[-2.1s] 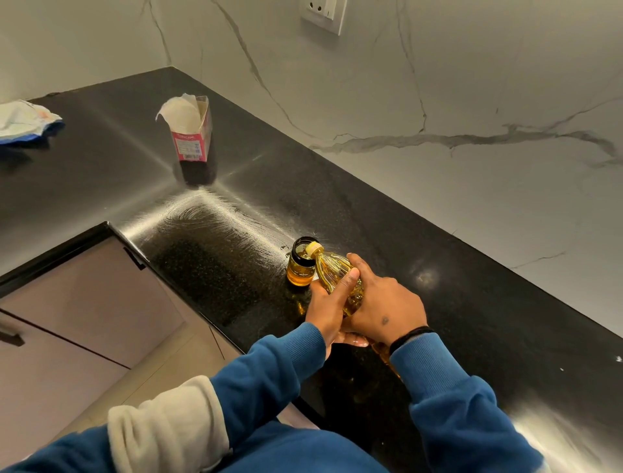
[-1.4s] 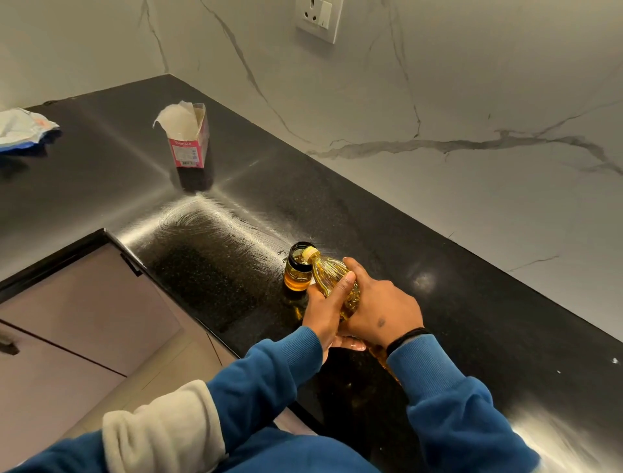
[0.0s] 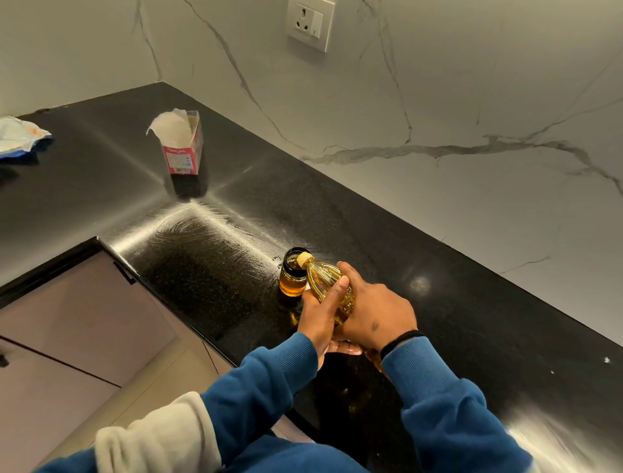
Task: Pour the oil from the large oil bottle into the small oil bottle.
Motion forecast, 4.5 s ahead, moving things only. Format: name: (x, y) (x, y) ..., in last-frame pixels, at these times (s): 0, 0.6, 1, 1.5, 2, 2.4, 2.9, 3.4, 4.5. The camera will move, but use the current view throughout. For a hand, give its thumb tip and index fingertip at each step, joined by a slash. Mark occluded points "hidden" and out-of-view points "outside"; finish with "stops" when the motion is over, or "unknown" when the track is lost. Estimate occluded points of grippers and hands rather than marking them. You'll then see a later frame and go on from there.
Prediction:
large plastic oil bottle: (342, 306) (342, 306) (342, 307) (342, 309) (342, 312) (342, 315) (351, 304) (410, 307) (438, 325)
left hand: (353, 276)/(327, 276) (352, 275)/(328, 277) (354, 276)/(326, 276) (354, 276)/(328, 278) (357, 279)/(327, 279) (359, 283)/(333, 285) (357, 283)/(334, 275) (422, 301)/(400, 281) (441, 335)/(422, 292)
right hand: (329, 322)/(340, 256) (330, 320)/(340, 257) (328, 322)/(341, 257) (326, 325)/(340, 259) (326, 328)/(340, 262) (324, 334)/(341, 264) (324, 320)/(359, 252) (378, 313)/(432, 273) (411, 332)/(454, 317)

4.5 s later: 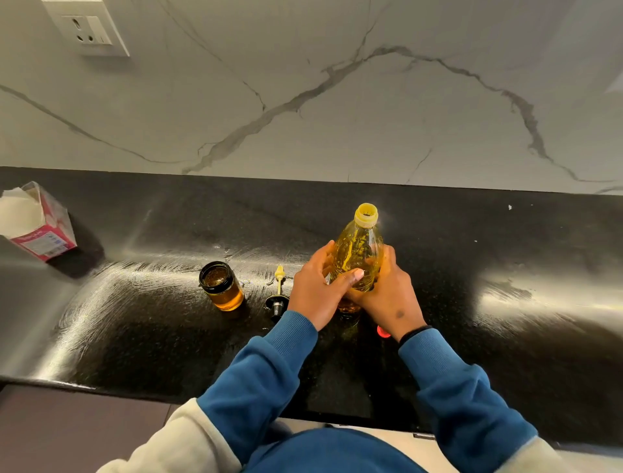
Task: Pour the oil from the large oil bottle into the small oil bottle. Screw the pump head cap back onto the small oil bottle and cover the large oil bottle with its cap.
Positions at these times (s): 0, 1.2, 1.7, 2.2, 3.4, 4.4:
black pump head cap with yellow stem: (277, 303) (277, 303) (267, 309) (266, 300) (228, 295) (191, 277)
left hand: (362, 270)/(334, 241) (340, 283)/(321, 258) (262, 319)/(258, 303) (270, 300)/(264, 290) (225, 302)/(227, 292) (222, 281)/(214, 261)
right hand: (337, 282)/(367, 248) (355, 307)/(373, 289) (289, 329)/(299, 327) (269, 303)/(279, 308) (254, 302)/(251, 290) (211, 265)/(196, 260)

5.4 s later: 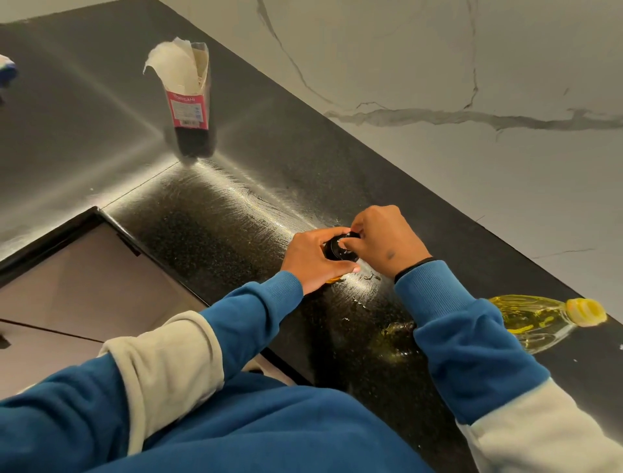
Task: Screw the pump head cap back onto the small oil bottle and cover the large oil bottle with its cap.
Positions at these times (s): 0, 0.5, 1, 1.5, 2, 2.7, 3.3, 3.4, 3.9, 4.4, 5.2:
red bottle cap: (459, 393) (459, 393) (459, 393) (459, 393) (459, 393) (459, 393) (459, 393) (459, 393) (459, 393) (467, 388) outside
left hand: (359, 269)/(350, 233) (359, 267)/(349, 230) (358, 269)/(347, 229) (361, 269)/(351, 234) (358, 265)/(351, 236) (351, 267)/(346, 248) (381, 300)/(372, 272) (404, 322)/(407, 312) (443, 390)/(449, 387) (453, 378)/(469, 386) (580, 327)/(600, 295)
right hand: (343, 235)/(353, 235) (342, 238)/(354, 237) (343, 241)/(353, 237) (337, 236)/(361, 244) (341, 222)/(363, 246) (339, 231)/(357, 243) (388, 288)/(394, 286) (417, 311)/(418, 311) (465, 408)/(474, 386) (466, 384)/(469, 380) (619, 322)/outside

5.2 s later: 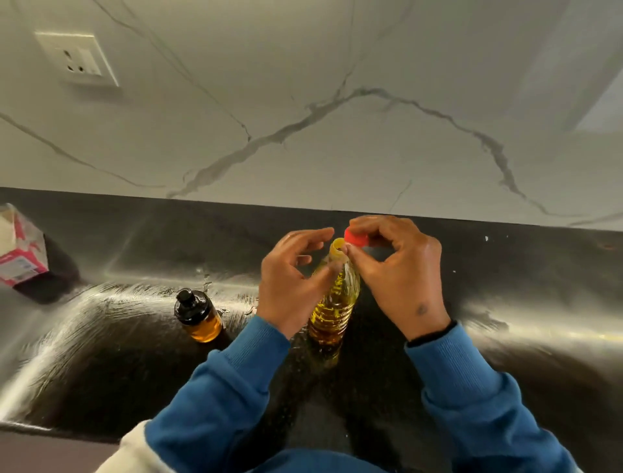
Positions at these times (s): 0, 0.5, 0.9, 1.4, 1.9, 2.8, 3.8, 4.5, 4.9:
red bottle cap: (356, 236) (342, 244) stops
left hand: (341, 263)/(333, 233) (350, 259)/(347, 245) (352, 262)/(348, 245) (353, 260)/(348, 245) (355, 263)/(349, 244) (346, 261)/(347, 243) (344, 267)/(344, 247) (336, 337)/(307, 285) (341, 328)/(318, 288)
right hand: (344, 246)/(352, 231) (335, 255)/(336, 240) (333, 255)/(338, 243) (336, 254)/(337, 244) (338, 259)/(339, 246) (335, 252)/(341, 247) (330, 253)/(336, 246) (343, 310)/(355, 284) (330, 332)/(343, 290)

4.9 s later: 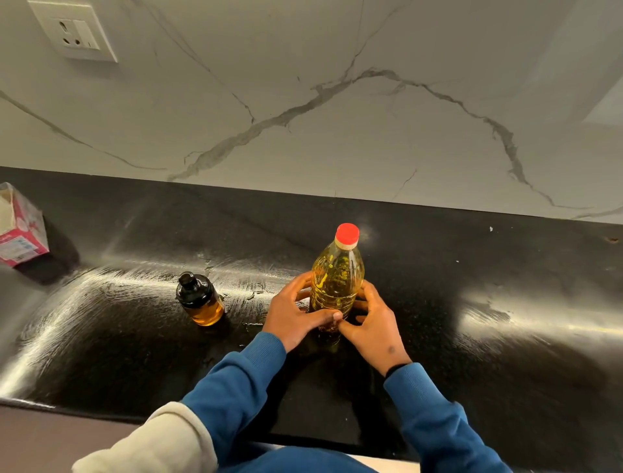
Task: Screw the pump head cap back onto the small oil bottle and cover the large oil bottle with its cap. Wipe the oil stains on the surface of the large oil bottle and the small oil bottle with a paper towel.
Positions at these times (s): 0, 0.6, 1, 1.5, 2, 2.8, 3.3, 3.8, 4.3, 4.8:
large plastic oil bottle: (337, 280) (333, 274) (328, 257) (337, 189) (319, 225) (311, 241) (324, 272) (308, 285) hidden hidden
red bottle cap: (348, 233) (342, 229) (337, 203) (350, 94) (312, 123) (314, 177) (347, 232) hidden hidden hidden
left hand: (344, 314)/(321, 274) (339, 309)/(323, 268) (339, 291)/(319, 248) (349, 236)/(323, 185) (323, 258)/(317, 222) (320, 273)/(312, 240) (329, 303)/(311, 258) (185, 295)/(181, 286) outside outside
right hand: (332, 318)/(347, 277) (322, 311)/(336, 276) (316, 294)/(333, 253) (314, 237)/(335, 194) (296, 266)/(326, 213) (292, 274)/(318, 232) (309, 304)/(337, 264) (204, 329)/(205, 337) (6, 267)/(4, 262) outside

